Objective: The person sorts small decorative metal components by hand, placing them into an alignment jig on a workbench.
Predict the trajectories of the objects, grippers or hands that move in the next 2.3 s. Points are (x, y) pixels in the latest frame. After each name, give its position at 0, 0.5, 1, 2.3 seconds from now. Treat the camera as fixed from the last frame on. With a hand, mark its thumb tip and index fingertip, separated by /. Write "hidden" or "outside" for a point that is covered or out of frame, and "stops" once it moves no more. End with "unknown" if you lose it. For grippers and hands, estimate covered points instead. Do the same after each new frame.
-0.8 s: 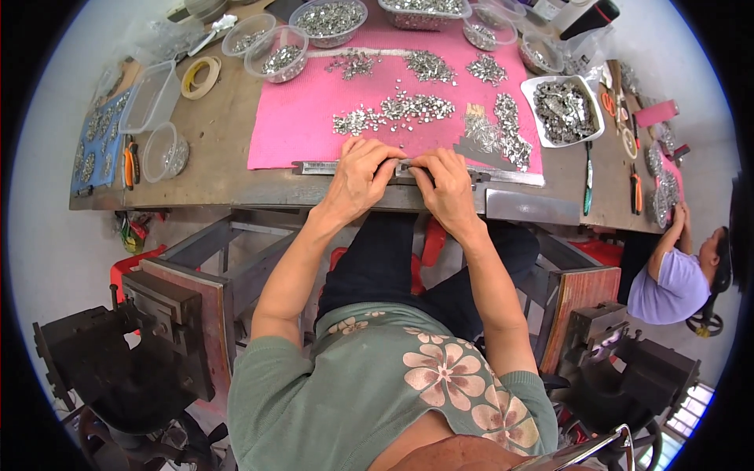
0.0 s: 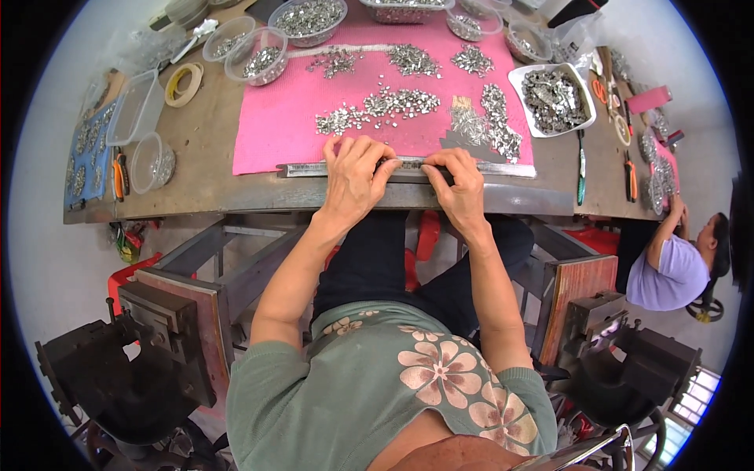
small silver metal component: hidden hidden (389, 122) (399, 136)
left hand: (396, 162)/(388, 158) (396, 160)/(388, 154) (385, 122)/(382, 117) (395, 144)/(395, 138)
right hand: (427, 166)/(430, 162) (428, 152)/(433, 147) (428, 153)/(430, 147) (437, 167)/(437, 162)

